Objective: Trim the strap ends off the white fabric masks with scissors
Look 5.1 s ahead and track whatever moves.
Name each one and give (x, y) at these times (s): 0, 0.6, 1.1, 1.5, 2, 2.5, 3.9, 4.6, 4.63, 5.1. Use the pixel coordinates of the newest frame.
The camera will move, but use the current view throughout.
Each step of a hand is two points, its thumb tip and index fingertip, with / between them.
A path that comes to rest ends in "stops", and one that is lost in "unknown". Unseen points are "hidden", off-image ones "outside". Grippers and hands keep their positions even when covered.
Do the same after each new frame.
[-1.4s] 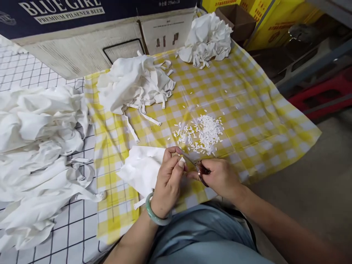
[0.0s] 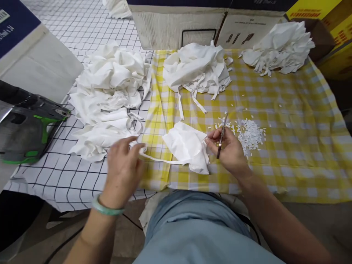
metal scissors with copper handles: hidden (213, 139) (183, 193) (186, 189) (174, 151) (189, 147) (204, 160) (232, 162) (238, 161) (178, 163)
white fabric mask with straps: (188, 147) (162, 138) (159, 149) (164, 157) (162, 152) (165, 157) (173, 144) (190, 147) (189, 147) (178, 172)
left hand: (146, 157)/(152, 149) (142, 144)/(140, 126) (160, 153)/(163, 159) (159, 162)/(152, 157) (170, 160)/(173, 164) (166, 156)/(175, 164) (194, 151)/(201, 162) (228, 151)/(230, 164) (228, 151)/(229, 164) (173, 167)/(178, 155)

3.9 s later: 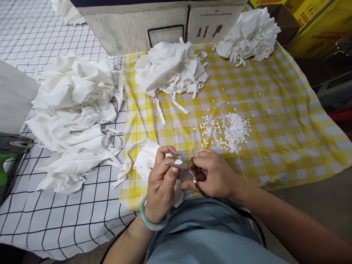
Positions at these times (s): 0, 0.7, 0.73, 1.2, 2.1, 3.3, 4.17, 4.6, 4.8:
metal scissors with copper handles: (190, 169) (221, 163) (226, 160) (164, 176) (147, 128) (178, 134) (200, 160) (206, 165) (205, 165)
white fabric mask with straps: (150, 161) (170, 160) (169, 160) (166, 186) hidden hidden hidden hidden hidden
white fabric mask with straps: (69, 169) (69, 169) (69, 169) (69, 169) (66, 169) (141, 172) (138, 173) (145, 169) (144, 169)
left hand: (175, 164)/(184, 175) (213, 155)/(217, 169) (212, 156)/(216, 169) (160, 181)/(163, 167) (116, 147)/(120, 146) (175, 196)/(189, 184) (174, 155)/(186, 165) (191, 157)/(198, 170) (191, 157)/(199, 168)
right hand: (179, 187)/(199, 178) (213, 167)/(228, 176) (215, 166)/(227, 174) (172, 180)/(166, 169) (138, 145)/(149, 133) (159, 160)/(172, 146) (188, 181)/(198, 166) (197, 182)/(216, 174) (197, 183)/(216, 173)

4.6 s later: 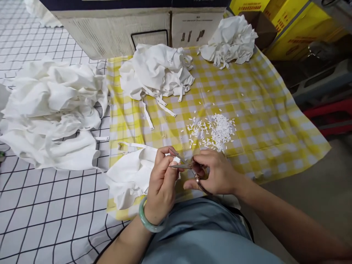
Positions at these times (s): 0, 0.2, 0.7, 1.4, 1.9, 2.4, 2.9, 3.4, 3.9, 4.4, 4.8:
metal scissors with copper handles: (191, 167) (191, 167) (190, 165) (219, 156) (201, 171) (182, 154) (164, 136) (140, 153) (179, 168) stops
white fabric mask with straps: (131, 176) (130, 175) (131, 174) (142, 171) (153, 177) (155, 181) (142, 181) (142, 195) (118, 187) (122, 185) (122, 185)
left hand: (175, 161)/(182, 173) (175, 161)/(183, 172) (175, 161)/(185, 172) (200, 155)/(205, 167) (141, 147)/(152, 137) (160, 151)/(164, 150) (126, 160)/(128, 168) (119, 164)/(134, 172) (157, 165)/(167, 169) (161, 167)/(169, 171) (162, 168)/(171, 173)
right hand: (183, 185)/(201, 175) (182, 186)/(202, 175) (183, 181)/(203, 174) (202, 168)/(210, 163) (187, 184)/(192, 176) (171, 165)/(181, 159) (142, 156)/(152, 149) (120, 178)/(134, 162) (168, 188)/(183, 175) (168, 185)/(188, 179) (168, 185)/(188, 179)

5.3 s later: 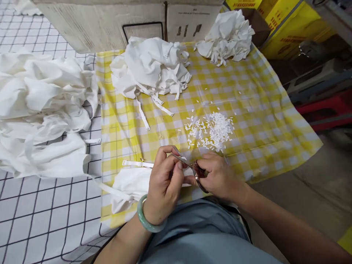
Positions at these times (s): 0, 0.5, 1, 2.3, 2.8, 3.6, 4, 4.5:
metal scissors with copper handles: (194, 169) (208, 165) (157, 122) (113, 153) (120, 160) (155, 181) (173, 177) (169, 173)
white fabric mask with straps: (133, 185) (138, 178) (145, 130) (147, 42) stops
white fabric mask with straps: (56, 158) (56, 158) (56, 158) (90, 188) (102, 180) (90, 197) (102, 191) (99, 189)
left hand: (180, 162)/(188, 169) (172, 163)/(179, 171) (122, 126)/(121, 120) (77, 244)/(96, 236) (91, 230)/(128, 211) (117, 180)/(131, 189) (141, 175)/(155, 184) (135, 172)/(147, 179)
right hand: (183, 176)/(202, 178) (192, 181)/(197, 161) (147, 127)/(143, 115) (73, 199)/(97, 173) (106, 172)/(108, 167) (140, 197)/(152, 180) (157, 201)/(174, 180) (146, 188)/(157, 174)

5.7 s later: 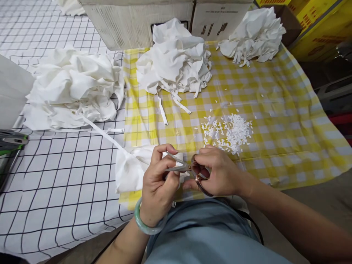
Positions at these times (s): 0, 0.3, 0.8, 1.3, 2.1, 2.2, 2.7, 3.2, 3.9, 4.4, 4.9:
metal scissors with copper handles: (191, 169) (199, 166) (236, 154) (206, 151) (165, 150) (171, 150) (160, 158) (178, 172) (178, 171) (186, 169) (236, 153)
white fabric mask with straps: (133, 169) (138, 167) (158, 163) (166, 170) (142, 166) (144, 165) (157, 188) (154, 174) (135, 163) (139, 160) (162, 157)
left hand: (178, 166)/(181, 179) (186, 162)/(193, 172) (219, 152)/(221, 162) (139, 147)/(150, 143) (134, 170)/(155, 173) (140, 172)/(155, 171) (136, 169)/(152, 180) (152, 170)/(162, 186) (157, 171)/(168, 184) (168, 166)/(178, 179) (191, 155)/(193, 169)
right hand: (184, 182)/(200, 176) (191, 177)/(208, 175) (220, 162)/(225, 165) (194, 159)/(190, 154) (138, 151)/(135, 155) (143, 150)/(140, 152) (140, 185)/(150, 175) (168, 204)/(187, 181) (168, 199)/(189, 180) (176, 189)/(197, 180) (216, 159)/(222, 158)

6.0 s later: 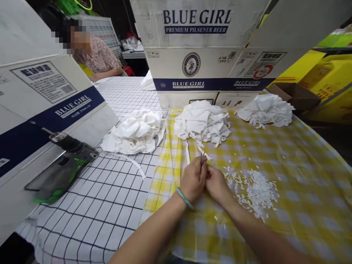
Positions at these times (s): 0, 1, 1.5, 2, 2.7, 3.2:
metal scissors with copper handles: (202, 161) (160, 128) (152, 130) (170, 92) (213, 182) (192, 180)
white fabric mask with straps: hidden hidden (135, 139) (119, 111) (187, 206) (193, 216)
pile of white fabric masks: (136, 132) (127, 159) (127, 163) stops
left hand: (204, 161)/(208, 156) (120, 185)/(130, 172) (134, 128)/(131, 125) unknown
right hand: (197, 173)/(196, 173) (153, 133)/(160, 130) (147, 133)/(149, 131) (140, 108)/(158, 102) (193, 192)/(194, 190) (179, 196)/(182, 192)

